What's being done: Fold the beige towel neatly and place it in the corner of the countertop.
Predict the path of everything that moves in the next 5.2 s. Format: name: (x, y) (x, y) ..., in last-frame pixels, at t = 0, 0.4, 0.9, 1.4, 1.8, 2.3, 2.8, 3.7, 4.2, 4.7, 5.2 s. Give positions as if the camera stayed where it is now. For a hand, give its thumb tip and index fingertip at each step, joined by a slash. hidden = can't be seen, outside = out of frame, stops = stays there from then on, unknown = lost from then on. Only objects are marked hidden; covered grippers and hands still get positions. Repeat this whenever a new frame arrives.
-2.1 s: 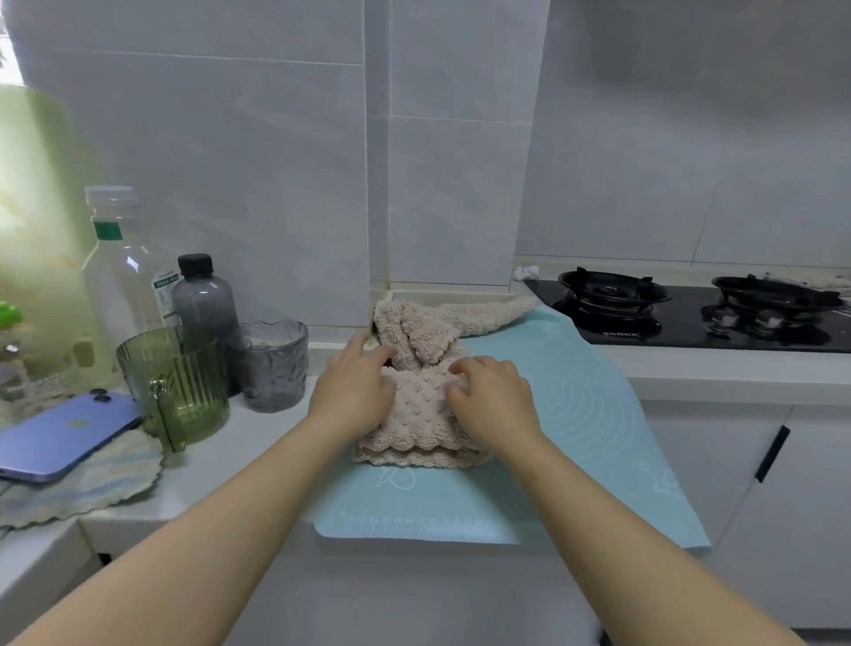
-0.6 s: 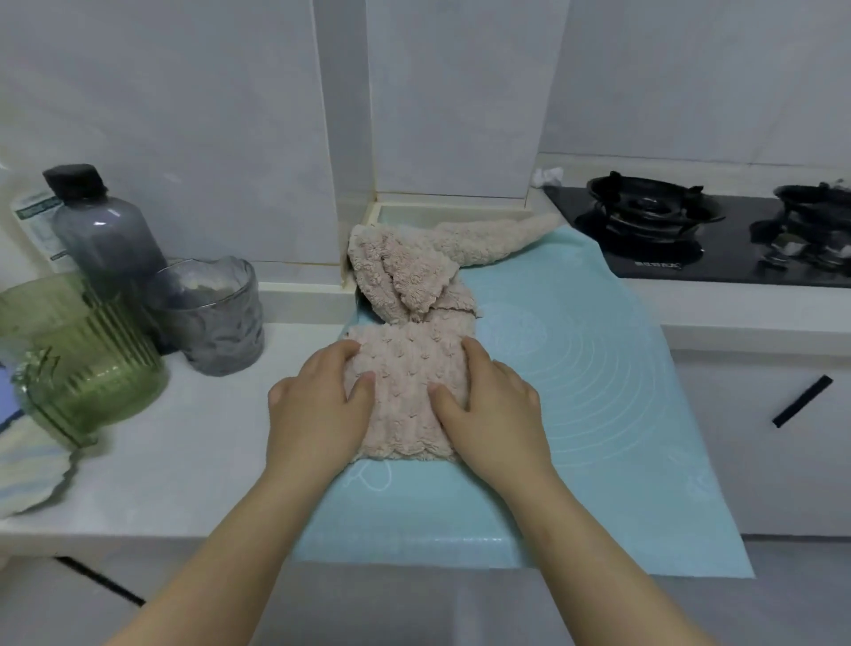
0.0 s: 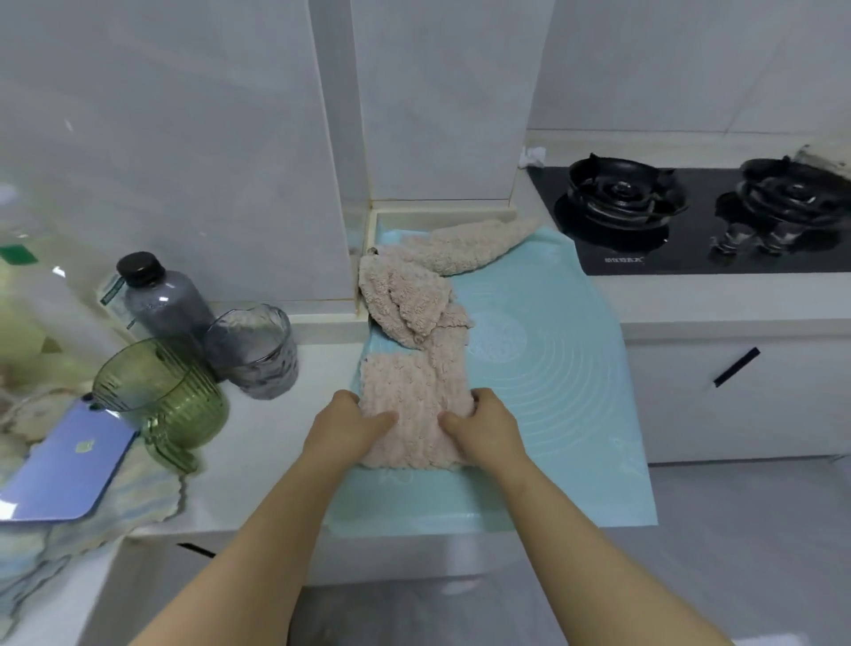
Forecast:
beige towel: (414, 410) (488, 411) (823, 356) outside outside outside outside outside outside outside outside
left hand: (397, 408)/(360, 400) (456, 403)/(455, 401) (728, 350)/(707, 319) outside outside outside outside outside outside outside outside
right hand: (440, 409)/(454, 398) (505, 413)/(496, 411) (804, 366)/(797, 364) outside outside outside outside outside outside outside outside

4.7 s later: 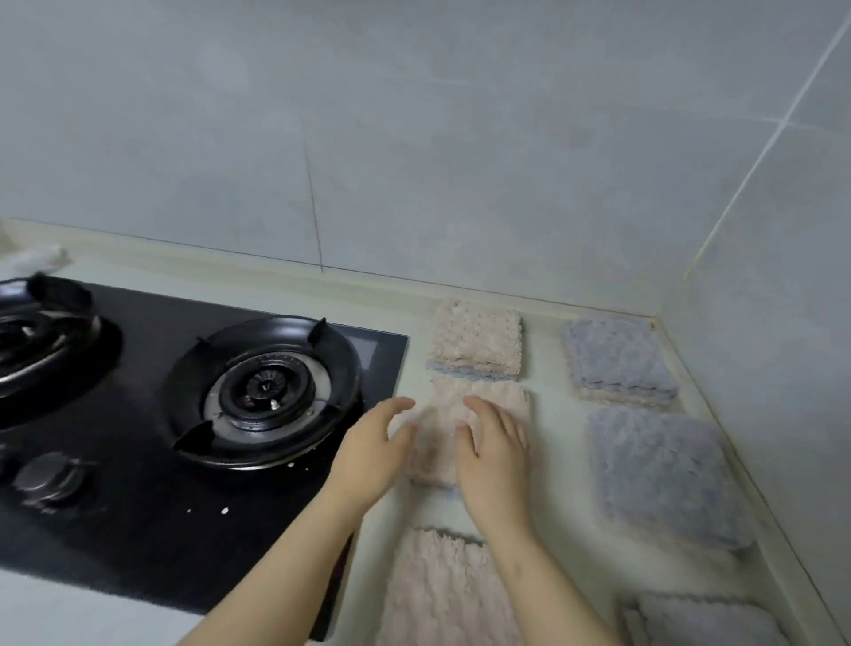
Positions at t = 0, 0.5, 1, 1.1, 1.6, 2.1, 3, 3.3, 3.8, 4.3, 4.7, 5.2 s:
beige towel: (459, 429) (425, 446) stops
left hand: (415, 418)/(417, 395) outside outside outside outside outside outside outside outside outside outside outside
right hand: (464, 416)/(460, 397) outside outside outside outside outside outside outside outside outside outside outside

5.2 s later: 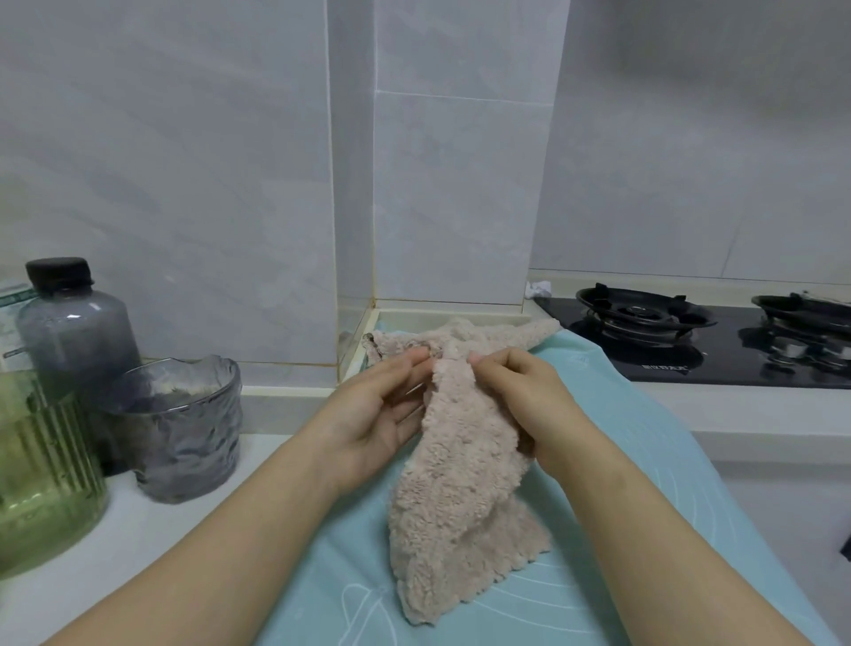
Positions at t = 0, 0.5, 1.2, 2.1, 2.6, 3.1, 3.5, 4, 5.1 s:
beige towel: (459, 480) (437, 471) (502, 424) (504, 462) (507, 452) (549, 477) (537, 516) (535, 534) (508, 458)
left hand: (426, 363)/(437, 354) (449, 384)/(459, 385) (410, 338)/(385, 290) (418, 458)/(429, 450) (454, 482)/(446, 484) (429, 482)/(437, 490) (384, 556)/(402, 522) (349, 586)/(403, 584) (366, 392)/(365, 413)
right hand: (460, 359)/(470, 375) (445, 370)/(462, 329) (581, 350)/(583, 318) (593, 500)/(574, 493) (577, 495)/(576, 504) (728, 541)/(761, 583) (784, 615)/outside (753, 580)/(755, 607) (654, 413)/(640, 392)

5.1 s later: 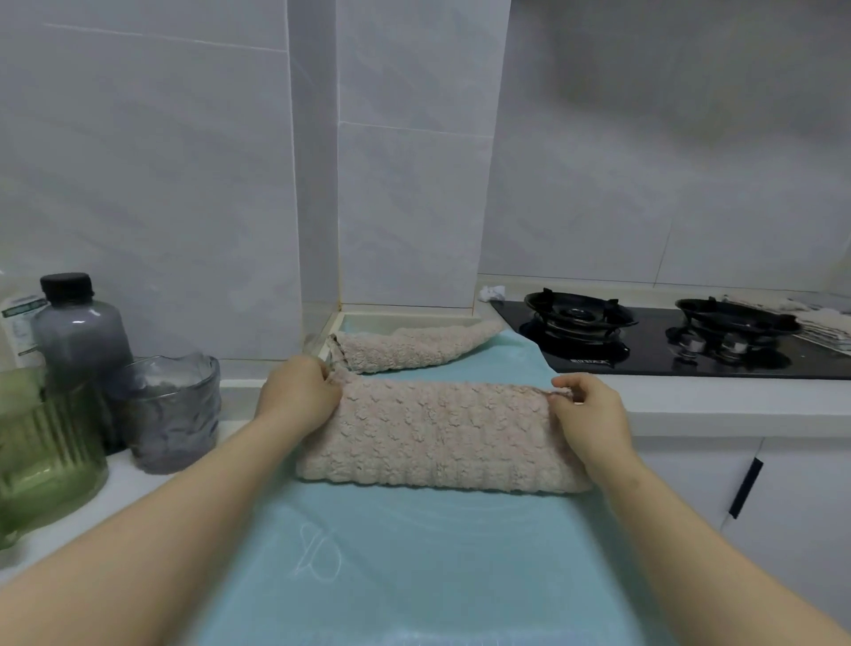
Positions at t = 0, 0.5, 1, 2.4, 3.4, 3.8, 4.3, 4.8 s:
beige towel: (445, 436) (446, 440) (444, 439) (453, 430) (460, 431) (459, 425) (419, 423) (403, 421)
left hand: (326, 382)/(325, 399) (337, 390)/(345, 375) (338, 387)/(345, 386) (342, 385)/(356, 384) (450, 437)/(456, 411) (413, 371)/(414, 356) (406, 389)/(406, 352) (380, 406)/(389, 387)
right hand: (555, 395)/(547, 379) (531, 405)/(522, 398) (530, 406)/(525, 409) (566, 392)/(554, 388) (530, 416)/(565, 411) (534, 356)/(547, 351) (467, 379)/(465, 381) (440, 410)/(440, 405)

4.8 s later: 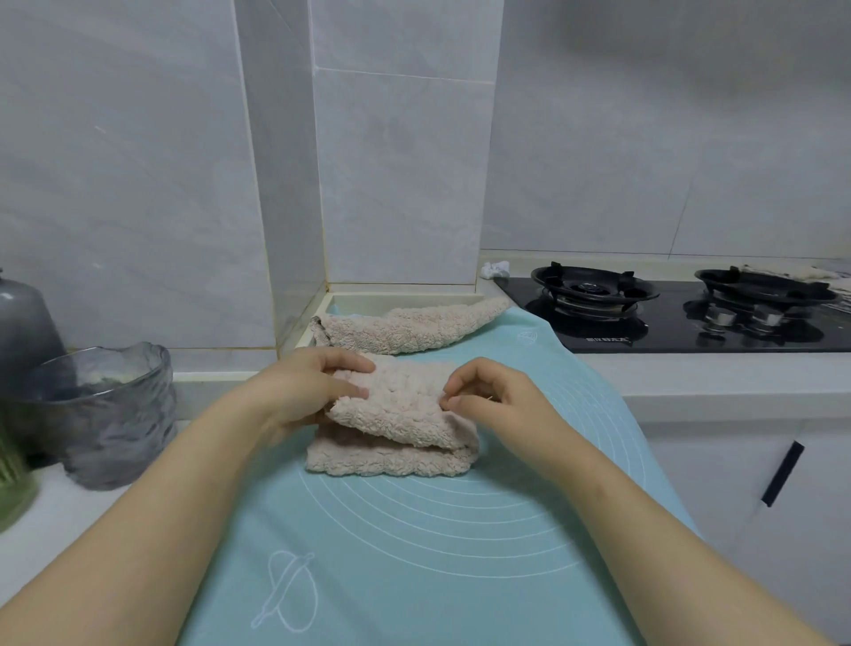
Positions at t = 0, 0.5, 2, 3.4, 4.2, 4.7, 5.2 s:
beige towel: (398, 416) (397, 419) (396, 425) (758, 359) outside outside outside
left hand: (371, 398)/(381, 375) (376, 363)/(371, 348) (360, 406)/(376, 386) (675, 370)/(641, 342) outside outside outside
right hand: (441, 401)/(441, 396) (430, 373)/(430, 350) (416, 412)/(405, 416) (761, 386)/(774, 386) outside outside outside

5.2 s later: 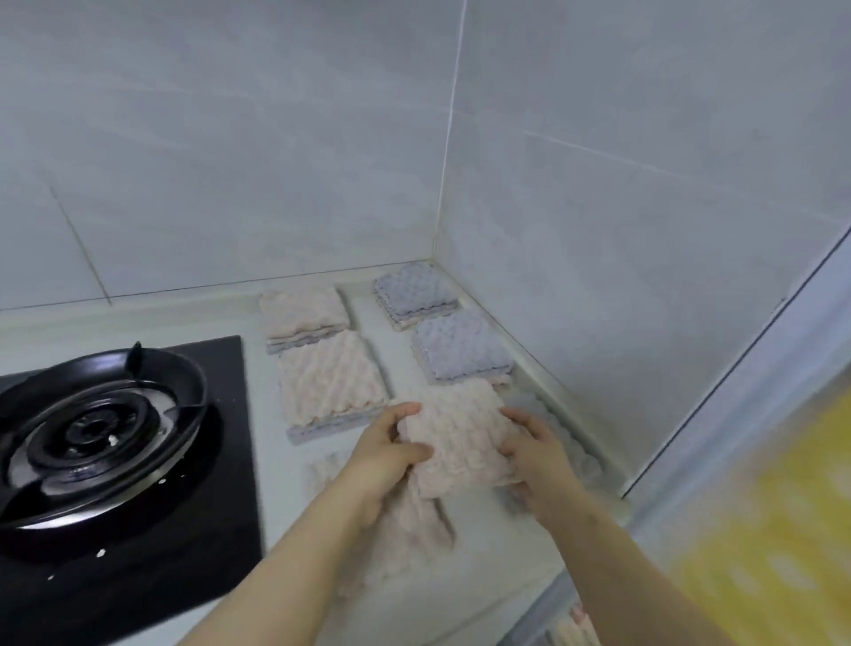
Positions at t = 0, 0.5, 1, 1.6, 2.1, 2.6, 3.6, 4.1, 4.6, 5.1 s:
beige towel: (456, 437) (534, 426) (540, 421) (538, 430) (562, 430) (576, 460) hidden hidden hidden hidden
left hand: (428, 451)/(423, 411) (468, 424)/(466, 401) (465, 411)/(462, 385) (484, 442)/(478, 416) (522, 448)/(505, 422) (257, 517)/(264, 485) unknown
right hand: (502, 447)/(493, 413) (565, 426)/(557, 405) (555, 415)/(539, 407) (566, 444)/(556, 422) (576, 429)/(561, 404) (322, 490)/(297, 470) unknown

